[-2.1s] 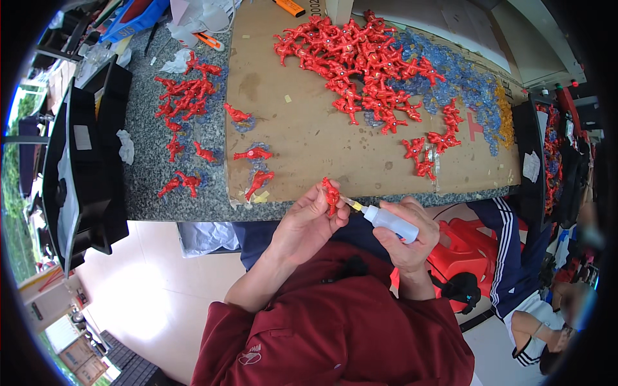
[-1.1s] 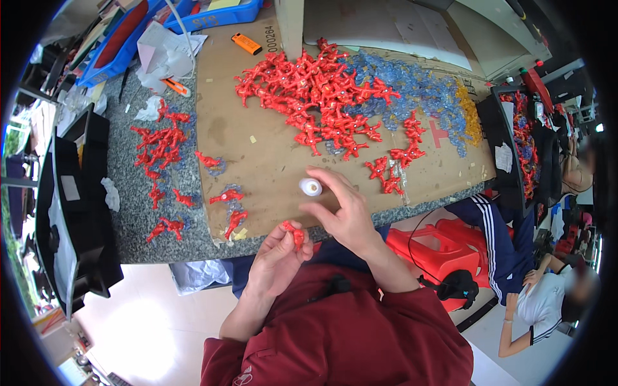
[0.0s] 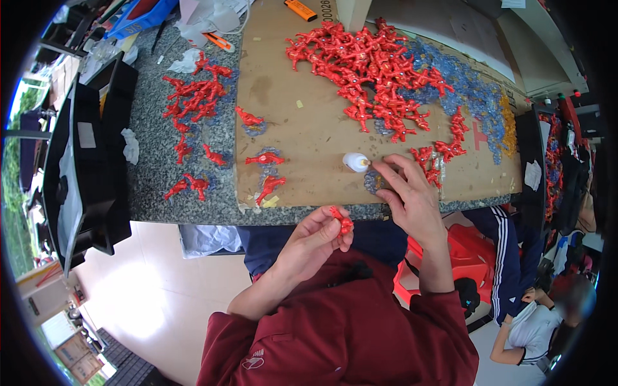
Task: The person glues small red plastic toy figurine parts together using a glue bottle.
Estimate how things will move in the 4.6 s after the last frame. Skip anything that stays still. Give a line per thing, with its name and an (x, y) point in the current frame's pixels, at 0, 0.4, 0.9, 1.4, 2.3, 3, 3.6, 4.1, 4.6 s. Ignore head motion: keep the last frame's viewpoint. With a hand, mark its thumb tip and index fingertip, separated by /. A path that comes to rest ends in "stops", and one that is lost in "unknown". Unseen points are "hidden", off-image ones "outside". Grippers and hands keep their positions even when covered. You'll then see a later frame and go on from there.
red toy figurine: (342, 221) (346, 219) (348, 225) (349, 229) (353, 235) (346, 248) (348, 252) (234, 209) hidden
translucent blue figurine base: (373, 180) (371, 210) (377, 232) (378, 232) (370, 239) (358, 260) (360, 265) (250, 204) (238, 181)
left hand: (335, 221)/(347, 215) (338, 221)/(349, 209) (343, 227)/(346, 217) (345, 232)/(342, 223) (347, 233)/(350, 234) (343, 252)/(341, 249) (348, 253)/(347, 251) (248, 214)/(245, 204) (246, 192)/(227, 164)
right hand: (384, 192)/(384, 168) (372, 219)/(378, 195) (377, 235)/(380, 217) (377, 237)/(377, 220) (367, 243)/(366, 230) (351, 262)/(362, 248) (349, 268)/(361, 253) (349, 249)/(355, 230) (293, 193)/(281, 180)

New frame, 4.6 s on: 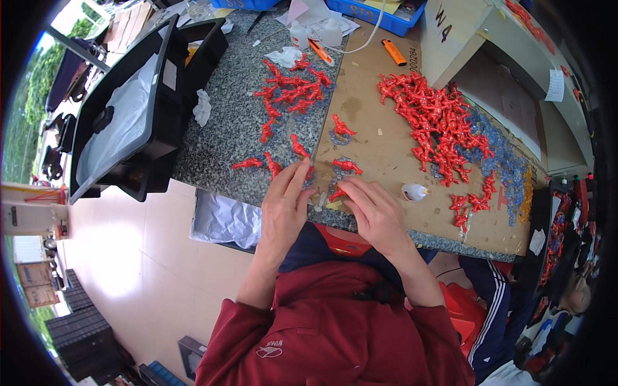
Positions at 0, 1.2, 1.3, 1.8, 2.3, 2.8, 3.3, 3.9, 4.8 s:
red figurine on blue base: (339, 192) (363, 210) (364, 210) (361, 234) (363, 240) (364, 241) (363, 209) (351, 201) (335, 189)
left hand: (309, 189)/(305, 159) (348, 221)/(352, 203) (348, 223)/(350, 204) (350, 232)/(349, 206) (352, 235)/(353, 216) (352, 236)/(351, 218) (349, 224)/(353, 207) (338, 213)/(347, 200) (324, 201)/(322, 193)
right hand: (353, 202)/(349, 187) (372, 212)/(371, 202) (372, 214)/(371, 203) (366, 240)/(369, 230) (370, 241)/(370, 234) (367, 244)/(369, 234) (378, 220)/(376, 204) (363, 208)/(360, 194) (341, 206)/(346, 182)

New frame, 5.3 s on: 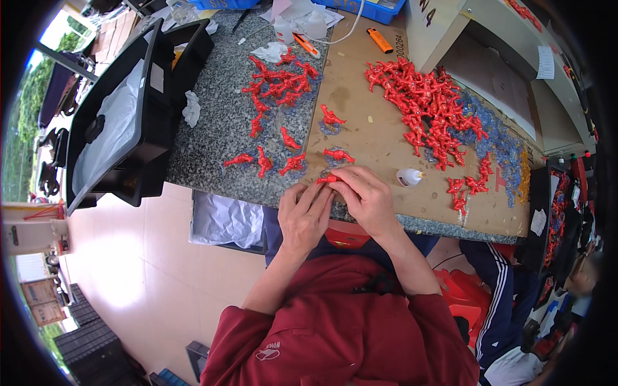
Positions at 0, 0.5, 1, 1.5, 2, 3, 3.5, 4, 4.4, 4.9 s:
white glue bottle: (408, 177) (408, 177) (408, 177) (408, 177) (408, 177) (408, 177) (408, 177) (440, 194) (440, 197) (437, 198)
red figurine on blue base: (328, 179) (332, 174) (337, 173) (339, 179) (337, 180) (309, 143) stops
red figurine on blue base: (331, 118) (331, 118) (331, 118) (331, 118) (331, 118) (331, 118) (330, 117) (315, 112) stops
red toy figurine: hidden hidden hidden hidden hidden hidden hidden hidden (391, 169) (374, 175)
left hand: (328, 197)/(328, 185) (330, 198)/(329, 185) (332, 197)/(331, 185) (331, 200)/(331, 186) (333, 190)/(326, 174) (331, 183)/(335, 161) (348, 161)/(358, 142) (414, 150)/(422, 130) (392, 177)/(393, 161) (377, 183)/(378, 166)
right hand: (336, 185)/(338, 171) (340, 177)/(341, 168) (342, 178)/(344, 167) (347, 189)/(349, 165) (364, 199)/(366, 180) (413, 227)/(416, 218) (408, 211)/(432, 181) (427, 198)/(437, 185) (430, 201)/(438, 185) (423, 203)/(431, 185)

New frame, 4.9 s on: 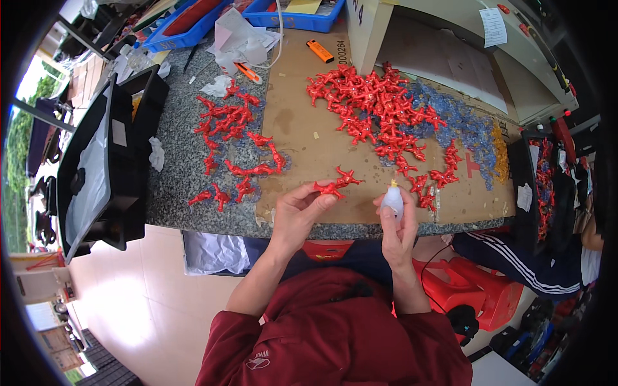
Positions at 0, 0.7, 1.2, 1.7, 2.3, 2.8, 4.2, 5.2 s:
white glue bottle: (393, 203) (379, 222) (385, 234) (375, 239) (375, 240) (377, 239) (363, 186) (363, 186)
red toy figurine: (327, 190) (345, 229) (322, 220) (321, 221) (325, 219) (325, 219) (333, 231) (346, 233)
translucent blue figurine base: hidden hidden hidden hidden hidden hidden (361, 162) (369, 235)
left hand: (331, 197)/(331, 180) (343, 234)/(346, 220) (317, 224)/(324, 213) (312, 219)/(325, 210) (313, 220)/(330, 210) (312, 218)/(331, 211) (325, 229)/(335, 223) (337, 234)/(346, 223)
right hand: (384, 209)/(391, 188) (360, 231)/(366, 212) (370, 242)/(380, 221) (358, 246)/(368, 223) (358, 248)/(368, 226) (360, 247)/(370, 225) (373, 181)/(385, 162) (378, 237)/(368, 222)

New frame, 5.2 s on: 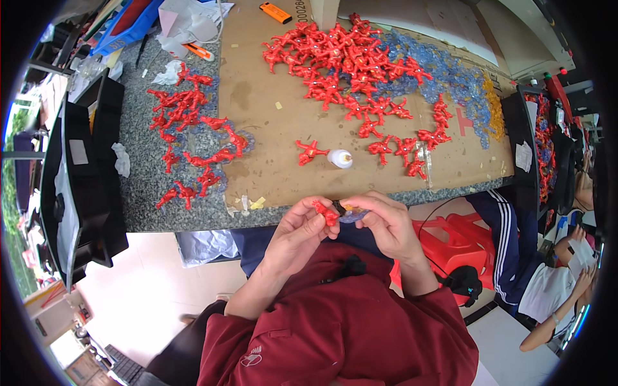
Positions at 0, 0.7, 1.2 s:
translucent blue figurine base: (352, 214) (350, 204) (342, 202)
right hand: (363, 215)/(349, 199) (369, 200)/(358, 188) (349, 211)/(346, 190)

